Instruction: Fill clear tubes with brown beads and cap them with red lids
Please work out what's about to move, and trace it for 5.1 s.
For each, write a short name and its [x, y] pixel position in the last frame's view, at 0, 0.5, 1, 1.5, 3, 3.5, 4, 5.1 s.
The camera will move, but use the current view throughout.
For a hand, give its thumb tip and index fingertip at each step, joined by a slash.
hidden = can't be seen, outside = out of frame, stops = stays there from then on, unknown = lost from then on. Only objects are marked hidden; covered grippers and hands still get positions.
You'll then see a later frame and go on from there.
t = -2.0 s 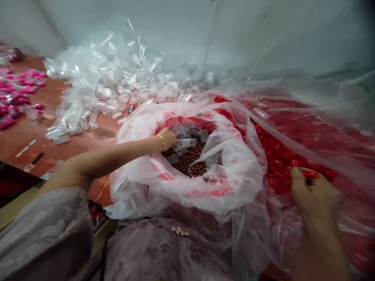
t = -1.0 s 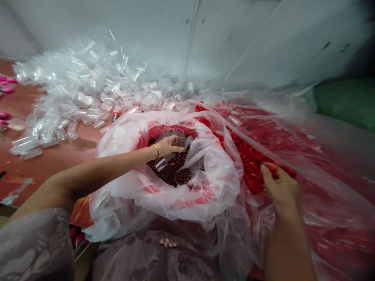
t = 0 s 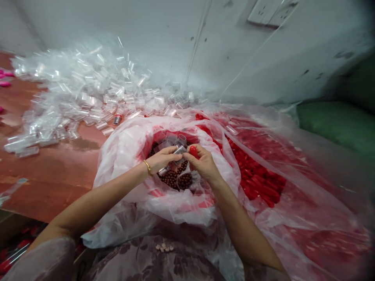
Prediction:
clear plastic tube: [179, 151] [182, 153] [180, 151] [183, 155] [174, 156] [116, 188] hidden hidden
red lid: [193, 151] [200, 150] [209, 148] [195, 155] hidden [124, 181] hidden hidden
left hand: [186, 157]/[181, 158] [191, 161]/[184, 157] [185, 156]/[183, 157] [189, 161]/[185, 155] [185, 189]/[179, 177] [137, 193]/[129, 186] [85, 192]/[83, 180] [194, 163]/[194, 160]
right hand: [183, 154]/[187, 154] [200, 143]/[194, 149] [199, 144]/[202, 145] [192, 157]/[194, 151] unknown

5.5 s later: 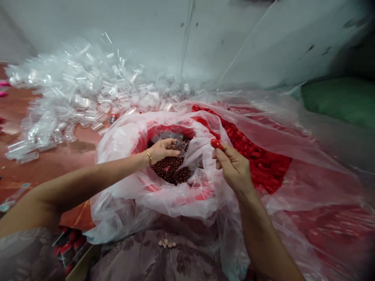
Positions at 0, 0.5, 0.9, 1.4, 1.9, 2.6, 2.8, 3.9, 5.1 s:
clear plastic tube: [179, 146] [171, 151] [172, 151] [170, 149] [171, 154] [165, 146] [165, 146] [81, 181] hidden
red lid: [216, 144] [182, 148] [186, 138] [170, 140] [170, 144] [174, 143] [172, 142] [86, 175] hidden
left hand: [183, 154]/[180, 146] [182, 160]/[180, 155] [182, 159]/[179, 152] [178, 156]/[180, 150] [178, 160]/[183, 149] [177, 151]/[178, 149] [177, 148]/[178, 144] [84, 172]/[86, 166] [162, 154]/[163, 153]
right hand: [216, 151]/[209, 143] [178, 156]/[181, 151] [189, 143]/[187, 141] [180, 148]/[172, 137] [179, 153]/[174, 142] [168, 161]/[175, 139] [165, 160]/[175, 139] [248, 157]/[251, 155] [177, 157]/[178, 157]

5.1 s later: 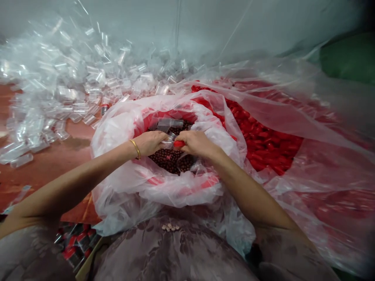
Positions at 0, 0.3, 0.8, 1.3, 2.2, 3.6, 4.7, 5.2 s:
clear plastic tube: [168, 141] [170, 141] [174, 139] [179, 138] [176, 138] [178, 154] [59, 170] [52, 177]
red lid: [179, 144] [186, 130] [190, 129] [203, 118] [193, 131] [188, 152] hidden hidden
left hand: [162, 145]/[162, 143] [149, 151]/[151, 151] [180, 155]/[180, 156] [183, 148]/[181, 139] [184, 145]/[181, 141] [181, 161]/[178, 156] [75, 158]/[76, 151] [163, 150]/[165, 145]
right hand: [178, 146]/[179, 146] [179, 134]/[182, 121] [184, 129]/[184, 124] [198, 121]/[195, 121] [188, 135]/[186, 133] [185, 113]/[165, 122] [250, 143]/[250, 141] [242, 122]/[247, 118]

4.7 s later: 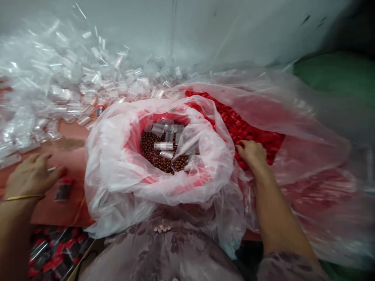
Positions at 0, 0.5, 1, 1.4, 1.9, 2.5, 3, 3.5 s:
clear plastic tube: [50, 170] [45, 178] stops
clear plastic tube: hidden hidden [164, 127] hidden hidden hidden [174, 123] [167, 132]
red lid: hidden [241, 125] [179, 132] [185, 128] [186, 130] [185, 131] [190, 127] [188, 125]
left hand: [68, 157]/[70, 150] [157, 150]/[159, 145] [161, 128]/[160, 129] [145, 146]/[147, 143] [157, 151]/[151, 152] [169, 146]/[162, 146] [177, 133]/[175, 127] [174, 143]/[173, 134]
right hand: [237, 144]/[238, 143] [230, 125]/[234, 121] [174, 136]/[173, 134] [177, 130]/[178, 125] [178, 131]/[177, 128] [178, 133]/[177, 130] [180, 128]/[179, 125] [179, 131]/[176, 125]

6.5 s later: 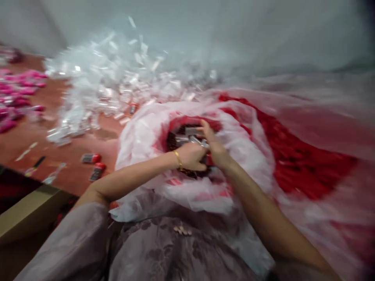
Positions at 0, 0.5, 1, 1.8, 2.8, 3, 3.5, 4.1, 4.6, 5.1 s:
clear plastic tube: [203, 158] [143, 152] [92, 146] stops
red lid: [209, 159] [149, 151] [101, 145] stops
clear plastic tube: hidden hidden hidden hidden [206, 150] [204, 142] [190, 132] [196, 137] [197, 138] [200, 138]
red lid: hidden hidden hidden [224, 135] [224, 140] [226, 140] [219, 135] [211, 129] [221, 131] [232, 132]
right hand: [206, 130]/[197, 123] [280, 158]/[276, 153] unknown

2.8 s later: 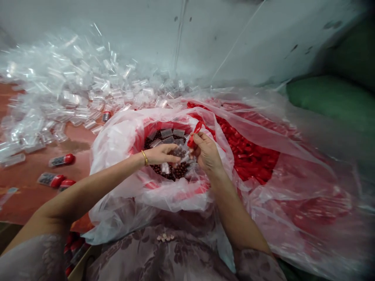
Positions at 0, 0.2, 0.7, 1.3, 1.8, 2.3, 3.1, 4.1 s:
clear plastic tube: [179, 151] [175, 145] [164, 137] [169, 141] [170, 142] [172, 141] [168, 142] [171, 153]
red lid: [192, 141] [193, 141] [188, 138] [181, 133] [188, 134] [196, 134] [175, 136] [179, 151]
left hand: [185, 163]/[182, 157] [181, 156]/[180, 148] [162, 133]/[167, 134] [170, 149]/[171, 146] [169, 148]/[172, 146] [171, 149]/[174, 143] [172, 152]/[173, 146] [174, 162]/[169, 159]
right hand: [193, 133]/[192, 136] [195, 136]/[200, 139] [171, 162]/[170, 163] [169, 134]/[172, 140] [185, 121]/[180, 127] [184, 130]/[190, 133] [179, 144]/[173, 130] [185, 126]/[167, 126]

